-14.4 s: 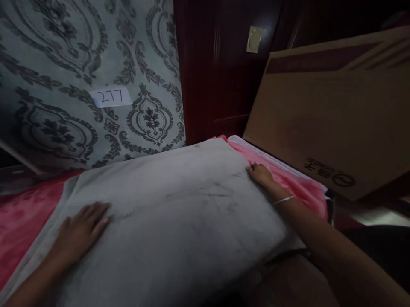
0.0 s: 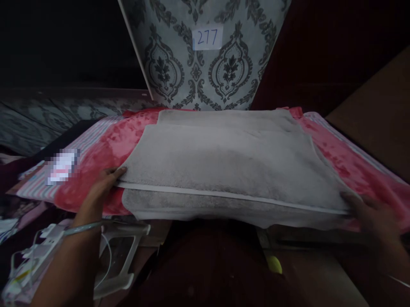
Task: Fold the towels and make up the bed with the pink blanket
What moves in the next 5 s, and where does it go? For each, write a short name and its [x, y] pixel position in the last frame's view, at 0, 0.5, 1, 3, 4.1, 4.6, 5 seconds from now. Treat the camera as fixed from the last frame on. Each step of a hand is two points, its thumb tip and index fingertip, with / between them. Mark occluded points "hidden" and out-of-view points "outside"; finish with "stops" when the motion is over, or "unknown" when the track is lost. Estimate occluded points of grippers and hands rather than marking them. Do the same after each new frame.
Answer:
grey towel: [224, 164] [225, 163] [227, 160] [222, 153] [223, 159] stops

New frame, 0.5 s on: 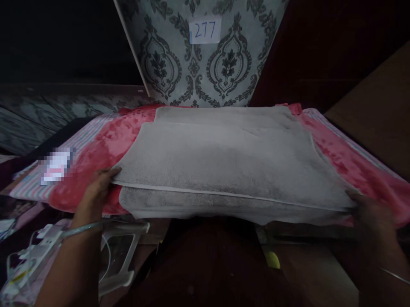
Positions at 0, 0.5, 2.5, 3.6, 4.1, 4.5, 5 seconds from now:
grey towel: [224, 160] [225, 158] [220, 151] [221, 157] stops

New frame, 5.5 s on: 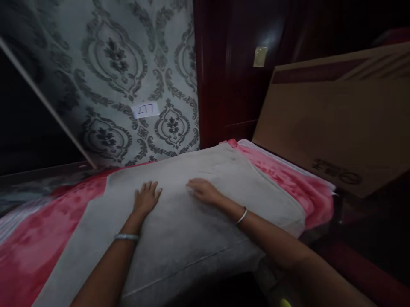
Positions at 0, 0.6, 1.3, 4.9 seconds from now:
grey towel: [179, 217] [179, 217] [179, 217] [201, 213]
left hand: [158, 189]/[155, 182] [159, 190]/[157, 183] [160, 190]/[155, 183] [78, 265]/[70, 262]
right hand: [191, 194]/[185, 186] [243, 159]/[243, 160] [238, 159]/[241, 154] unknown

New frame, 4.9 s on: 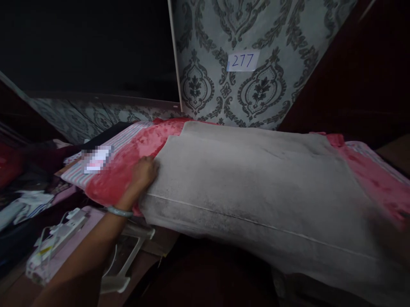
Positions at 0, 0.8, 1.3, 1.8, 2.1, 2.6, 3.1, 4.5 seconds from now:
grey towel: [250, 183] [243, 178] stops
left hand: [161, 164]/[157, 160] [199, 174]/[199, 160] [203, 198]/[206, 179] [196, 202]/[201, 184] [182, 194]/[183, 175] [182, 197]/[183, 175] [179, 190]/[182, 173] [244, 157]/[245, 148]

